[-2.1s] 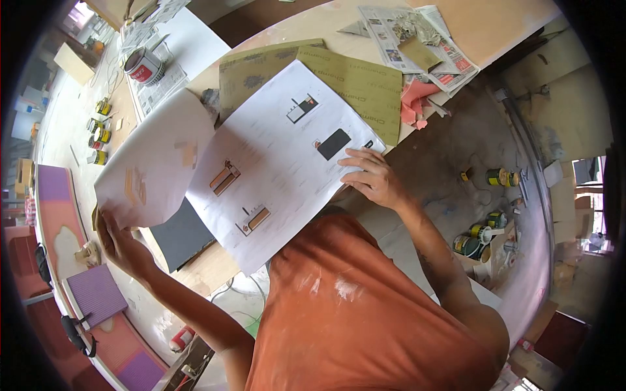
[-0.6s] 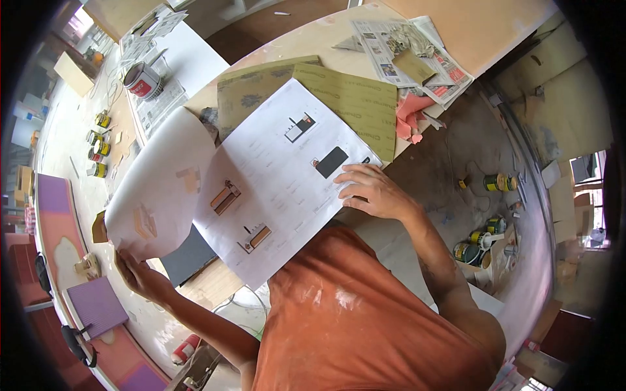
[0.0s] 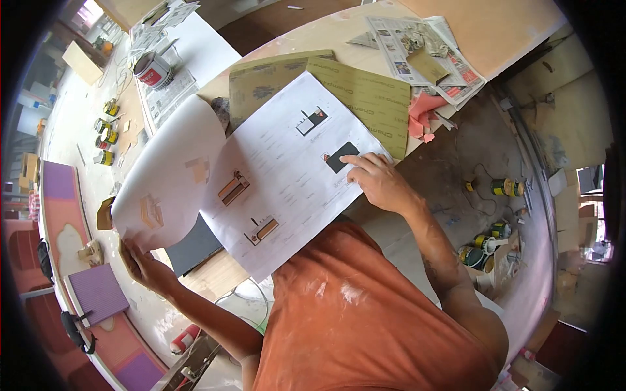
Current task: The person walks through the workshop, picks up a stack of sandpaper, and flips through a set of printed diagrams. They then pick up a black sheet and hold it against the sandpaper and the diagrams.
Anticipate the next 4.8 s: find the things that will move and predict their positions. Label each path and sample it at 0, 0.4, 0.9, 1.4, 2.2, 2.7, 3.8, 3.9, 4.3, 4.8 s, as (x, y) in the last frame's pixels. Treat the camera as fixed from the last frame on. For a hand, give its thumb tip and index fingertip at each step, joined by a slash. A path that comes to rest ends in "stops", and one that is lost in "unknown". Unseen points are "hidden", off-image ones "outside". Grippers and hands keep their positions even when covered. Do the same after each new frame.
stapled set of printed diagrams: (289, 173) (288, 174) (283, 176) (268, 184) (264, 183) (265, 184) (270, 184) (270, 185) (272, 184) (266, 182)
left hand: (125, 244)/(123, 233) (126, 244)/(125, 233) (135, 251)/(132, 242) (138, 252)/(139, 244) (144, 257)/(146, 248) (148, 258)/(150, 248) (186, 270)/(184, 256) (193, 270)/(190, 256) (242, 286)/(222, 258) (232, 271)/(223, 259)
right hand: (361, 179)/(353, 178) (360, 174)/(355, 175) (347, 196)/(341, 177) (347, 209)/(334, 200) (343, 197)/(342, 192) (342, 200)/(342, 196) (343, 203)/(340, 199) (343, 202)/(342, 199) (343, 200)/(344, 196) (335, 184)/(332, 181)

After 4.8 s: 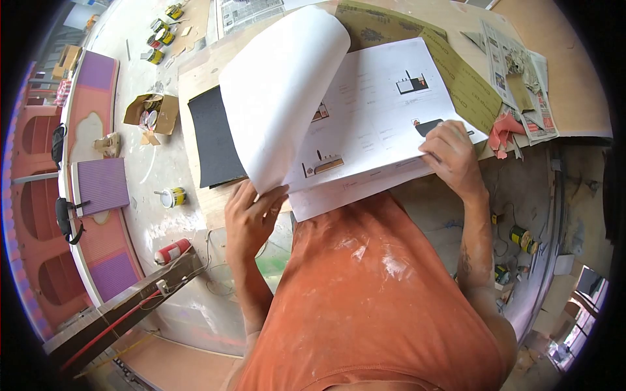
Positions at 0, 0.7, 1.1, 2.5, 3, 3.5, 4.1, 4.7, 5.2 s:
left hand: (280, 199)/(278, 182) (173, 135)/(177, 132) (165, 130)/(172, 128) (170, 134)/(175, 131) (170, 138)/(176, 134) (170, 138)/(176, 134) (170, 137)/(174, 133) (289, 204)/(296, 196) (373, 223)/(364, 212)
right hand: (426, 153)/(429, 149) (418, 175)/(414, 142) (422, 182)/(410, 154) (427, 179)/(418, 161) stops

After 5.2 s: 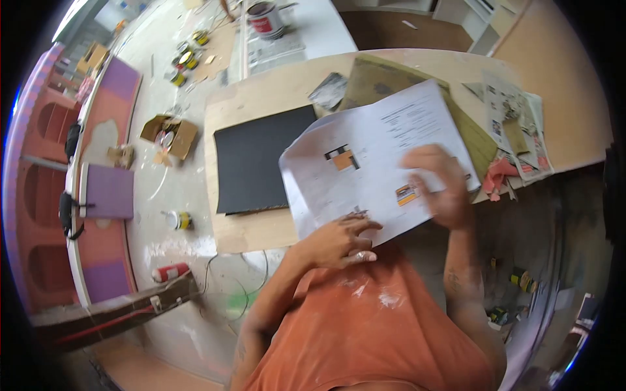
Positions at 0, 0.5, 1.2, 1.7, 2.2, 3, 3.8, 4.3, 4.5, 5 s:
large black sandpaper sheet with olive backing: (469, 135) (469, 135) (458, 147) (501, 117) (488, 284) (539, 234) (547, 236) (555, 242) (558, 243) (567, 245)
left hand: (371, 259)/(363, 249) (322, 232)/(327, 227) (392, 248)/(398, 244) (378, 305)/(380, 302) (451, 317)/(443, 286) (498, 255)/(492, 230) (527, 224)/(523, 220) (535, 230)/(524, 236) (537, 232)/(526, 240) (542, 237)/(535, 243)
right hand: (411, 175)/(409, 160) (448, 145)/(456, 125) (452, 130)/(458, 105) (521, 97)/(526, 81) (495, 260)/(499, 249) (535, 248)/(528, 236) (561, 220)/(557, 205) (557, 216)/(556, 210) (562, 217)/(559, 211) (566, 222)/(563, 219)

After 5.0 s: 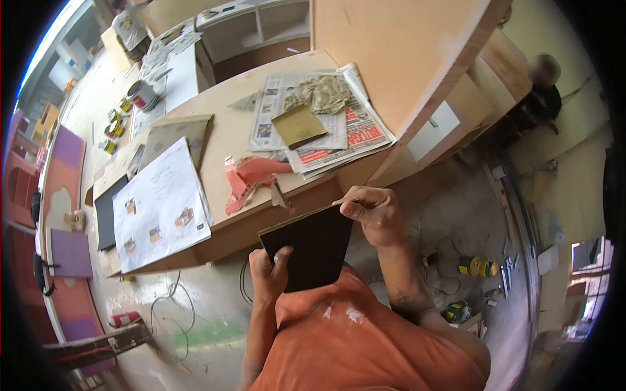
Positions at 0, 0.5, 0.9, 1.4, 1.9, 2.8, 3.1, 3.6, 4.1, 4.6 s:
large black sandpaper sheet with olive backing: (311, 248) (360, 255) (382, 263) (375, 265) (355, 313) (377, 362) (417, 304) (416, 282) (409, 261) (410, 250)
left hand: (290, 242)/(286, 250) (340, 244)/(330, 245) (365, 244)/(358, 246) (349, 249)/(339, 249) (322, 304)/(318, 298) (350, 358)/(347, 356) (401, 302)/(399, 299) (399, 279)/(392, 276) (387, 275)/(385, 266) (396, 269)/(387, 261)
right hand: (342, 207)/(339, 205) (408, 231)/(412, 235) (425, 258)/(427, 257) (413, 252)/(415, 250) (394, 304)/(408, 293) (407, 356)/(413, 346) (437, 304)/(450, 290) (439, 278)/(456, 265) (434, 265)/(446, 254) (431, 253)/(443, 245)

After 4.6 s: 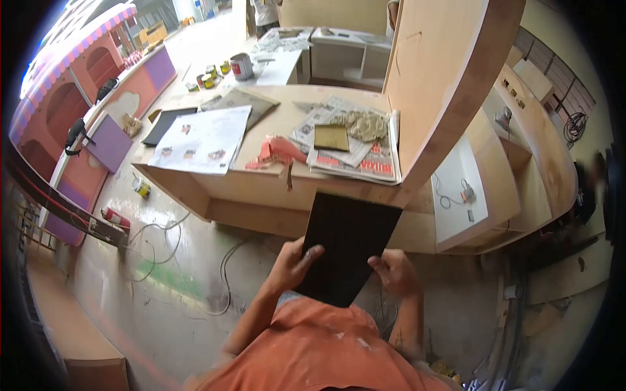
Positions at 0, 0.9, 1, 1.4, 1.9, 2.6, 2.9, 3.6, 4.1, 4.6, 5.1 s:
large black sandpaper sheet with olive backing: (347, 246) (350, 236) (350, 238) (355, 238) (356, 239) (349, 237) (346, 240) (344, 233) (342, 229) (342, 228) (334, 213)
left hand: (322, 246)/(323, 243) (318, 251)/(324, 259) (316, 251)/(320, 258) (318, 253)/(318, 257) (318, 254)/(319, 255) (316, 254)/(318, 257) (312, 254)/(312, 258) (310, 251)/(309, 255) (307, 248)/(305, 253) (308, 247)/(307, 251) (303, 237)/(305, 243)
right hand: (366, 263)/(385, 270) (368, 256)/(387, 268) (366, 260)/(385, 270) (365, 266)/(379, 277) (365, 267)/(377, 273) (359, 278)/(376, 278) (356, 277)/(378, 276) (355, 275)/(370, 277) (350, 276)/(357, 274) stops

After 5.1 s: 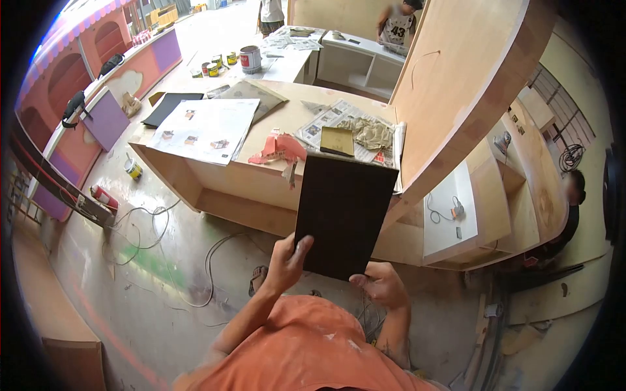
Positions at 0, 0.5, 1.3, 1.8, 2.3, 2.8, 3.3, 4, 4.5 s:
large black sandpaper sheet with olive backing: (342, 217) (341, 216) (288, 200) (186, 150) (197, 139) (206, 120) (204, 120) (219, 109) (206, 107)
small folded olive sandpaper piece: (336, 141) (336, 141) (336, 141) (336, 141) (333, 92) (246, 114) (232, 148) (241, 150) (236, 138)
left hand: (310, 238)/(310, 243) (310, 234)/(315, 241) (245, 209)/(253, 198) (173, 166)/(178, 157) (183, 147)/(187, 143) (189, 131)/(196, 126) (190, 132)/(195, 128) (205, 133)/(212, 131) (202, 136)/(207, 133)
right hand: (350, 280)/(356, 275) (348, 281)/(357, 289) (315, 211)/(313, 206) (282, 142)/(282, 132) (328, 98)/(336, 93) (237, 122)/(242, 117) (219, 153)/(225, 147) (213, 152)/(214, 151) (208, 146)/(209, 149)

